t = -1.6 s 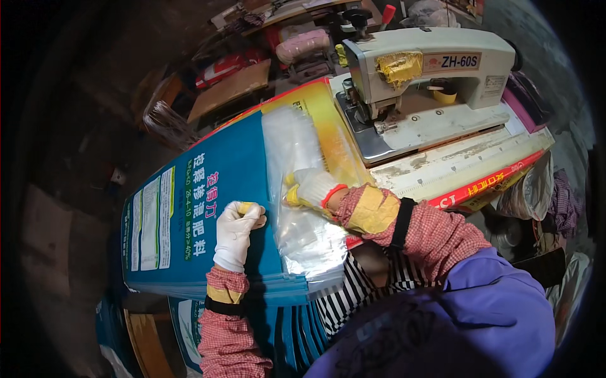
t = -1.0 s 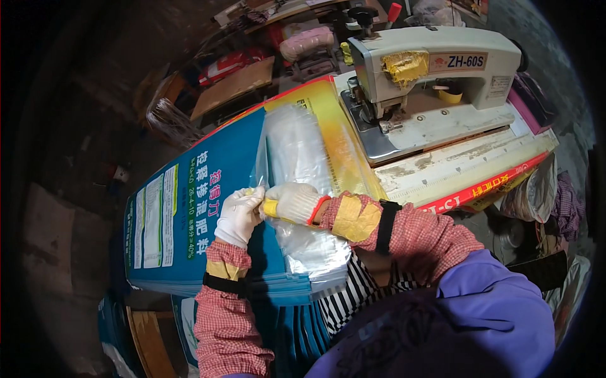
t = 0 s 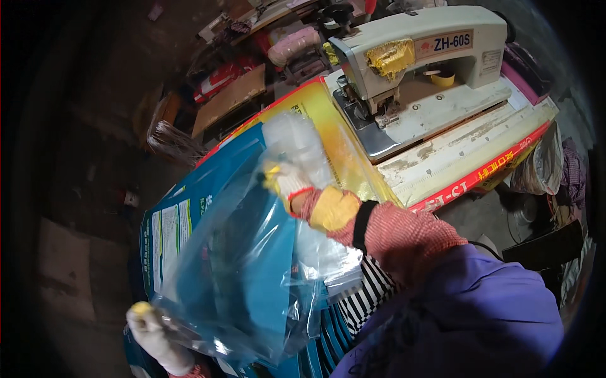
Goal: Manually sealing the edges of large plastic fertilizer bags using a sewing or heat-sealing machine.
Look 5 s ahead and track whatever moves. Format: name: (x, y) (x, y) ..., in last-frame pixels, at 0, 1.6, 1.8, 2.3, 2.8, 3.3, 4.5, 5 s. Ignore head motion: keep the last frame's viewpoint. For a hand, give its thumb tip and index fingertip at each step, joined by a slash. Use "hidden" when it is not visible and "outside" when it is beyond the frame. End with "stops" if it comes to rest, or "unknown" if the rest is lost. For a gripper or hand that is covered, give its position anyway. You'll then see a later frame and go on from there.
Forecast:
teal fertilizer bag with clear liner: (218, 255) (297, 238) (308, 232) (327, 231) (301, 248) (365, 241) (354, 232) (318, 175)
left hand: (153, 309)/(153, 306) (236, 43)/(235, 42) (252, 49)/(249, 51) (275, 56)/(275, 56) (239, 68)/(237, 69) (319, 120)/(327, 110) (327, 112)/(327, 111) (303, 83)/(307, 84)
right hand: (262, 175)/(267, 173) (407, 270)/(405, 271) (370, 221)/(366, 204) (398, 189)/(377, 184) (355, 215)/(345, 206) (437, 234)/(430, 231) (421, 226)/(425, 237) (370, 153)/(367, 151)

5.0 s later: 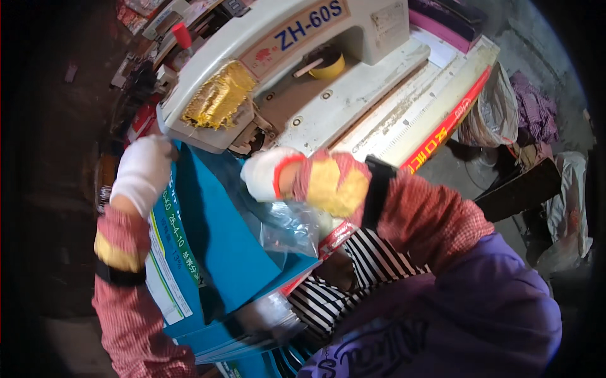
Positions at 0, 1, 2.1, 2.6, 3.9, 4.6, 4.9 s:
teal fertilizer bag with clear liner: (216, 241) (191, 245) (177, 224) (168, 218) (175, 219) (150, 225) (120, 241)
left hand: (164, 159)/(170, 155) (306, 350)/(299, 346) (312, 305)/(299, 306) (300, 307)/(279, 303) (306, 279)/(298, 277) (212, 296)/(213, 290) (107, 344)/(84, 338)
right hand: (267, 189)/(266, 185) (256, 228)/(257, 220) (283, 164)/(289, 166) (271, 204)/(265, 212) (260, 197)/(264, 196) (245, 193)/(234, 183) (206, 266)/(199, 259)

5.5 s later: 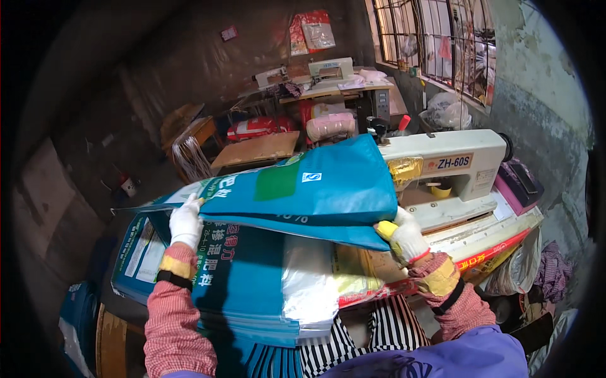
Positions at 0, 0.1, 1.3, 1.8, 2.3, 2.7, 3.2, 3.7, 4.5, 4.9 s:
teal fertilizer bag with clear liner: (279, 192) (254, 205) (229, 299) (236, 307) (229, 331) (164, 351) (201, 375) (211, 364) (190, 336) (190, 336)
teal fertilizer bag with clear liner: (223, 260) (223, 260) (223, 260) (223, 260) (223, 260) (223, 260) (223, 260) (223, 260) (249, 233) (234, 232)
left hand: (200, 218)/(202, 202) (183, 243)/(179, 225) outside outside outside outside outside outside (282, 241)/(280, 247) (270, 236)/(274, 245)
right hand: (375, 226)/(372, 212) (342, 243)/(338, 228) (305, 290)/(304, 286) (341, 316)/(318, 314) (325, 273)/(311, 262) (234, 299)/(229, 293) (273, 338)/(276, 330) (277, 327)/(279, 320) (299, 277)/(303, 268) (272, 253)/(281, 250)

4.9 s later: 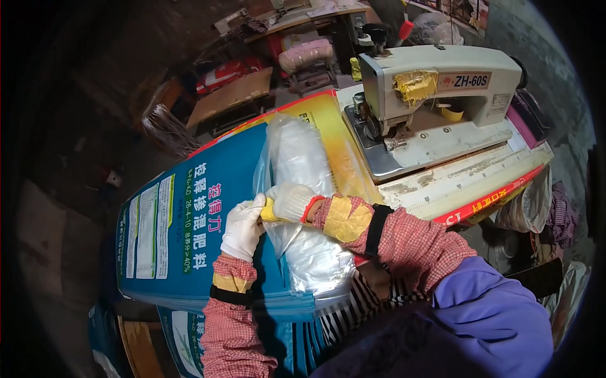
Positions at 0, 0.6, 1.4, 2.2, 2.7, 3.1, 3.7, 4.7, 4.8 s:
teal fertilizer bag with clear liner: (201, 213) (200, 216) (209, 240) (209, 246) (213, 289) (218, 291) (281, 252) (289, 276) (309, 282)
left hand: (257, 192)/(264, 202) (251, 208)/(250, 209) (204, 235)/(200, 239) (282, 297)/(282, 286) (272, 213)/(274, 209) (223, 141)/(223, 140) (289, 62)/(287, 62) (289, 79)/(282, 83) (316, 103)/(314, 104)
right hand: (264, 213)/(274, 205) (271, 225)/(280, 220) (285, 345)/(273, 347) (235, 190)/(237, 187) (234, 281)/(223, 258) (234, 278)/(229, 261) (359, 261)/(356, 252) (360, 236)/(356, 222) (373, 244)/(367, 231)

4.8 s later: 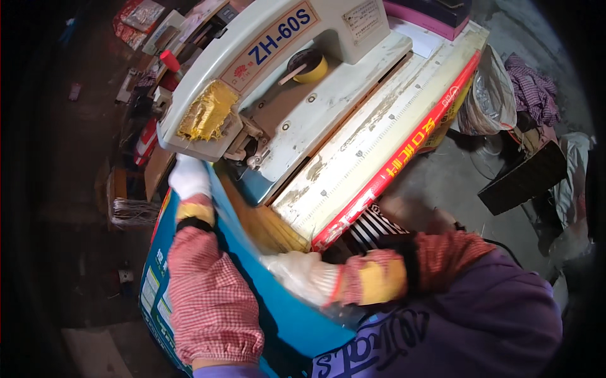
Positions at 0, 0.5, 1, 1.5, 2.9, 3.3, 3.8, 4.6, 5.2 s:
teal fertilizer bag with clear liner: (270, 307) (290, 276) (282, 274) (229, 229) (216, 236) (216, 226) (197, 244) (190, 234) (188, 232)
left hand: (187, 158)/(189, 158) (225, 165)/(227, 158) (232, 181)/(234, 177) (172, 135)/(171, 126) (263, 174)/(260, 188) (199, 226)/(184, 225) (281, 346)/(271, 341) (293, 328)/(288, 325) (311, 300)/(300, 303)
right hand: (275, 277)/(269, 264) (362, 253)/(350, 233) (365, 260)/(385, 260) (270, 190)/(268, 183) (260, 184)/(260, 185) (290, 184)/(295, 165) (253, 214)/(260, 206) (266, 183)/(272, 176) (263, 177)/(264, 190)

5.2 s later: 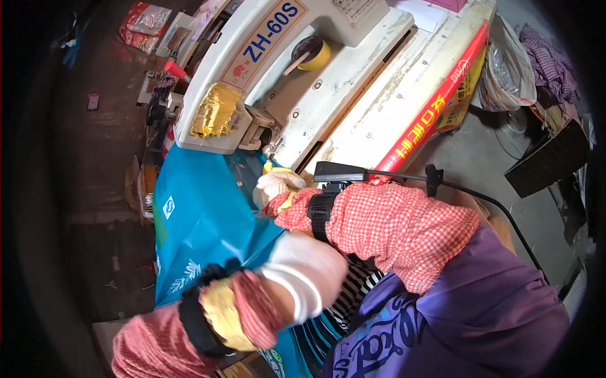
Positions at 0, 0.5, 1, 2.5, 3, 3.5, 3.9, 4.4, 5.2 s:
teal fertilizer bag with clear liner: (208, 222) (221, 222) (227, 211) (184, 260) (206, 255) (237, 286) (232, 285) (215, 314) (257, 374)
left hand: (319, 282)/(309, 285) (313, 290)/(304, 284) (216, 222)/(209, 215) (219, 295)/(188, 278) (222, 294)/(221, 288) (302, 353)/(281, 348) (315, 346)/(301, 342) (282, 353)/(284, 351) outside
right hand: (278, 167)/(279, 179) (281, 173)/(269, 185) (286, 216)/(291, 209) (225, 249)/(235, 237) (277, 284)/(268, 287) (297, 245)/(289, 241) (288, 237)/(279, 235) (204, 256)/(194, 251) (263, 303)/(254, 300)

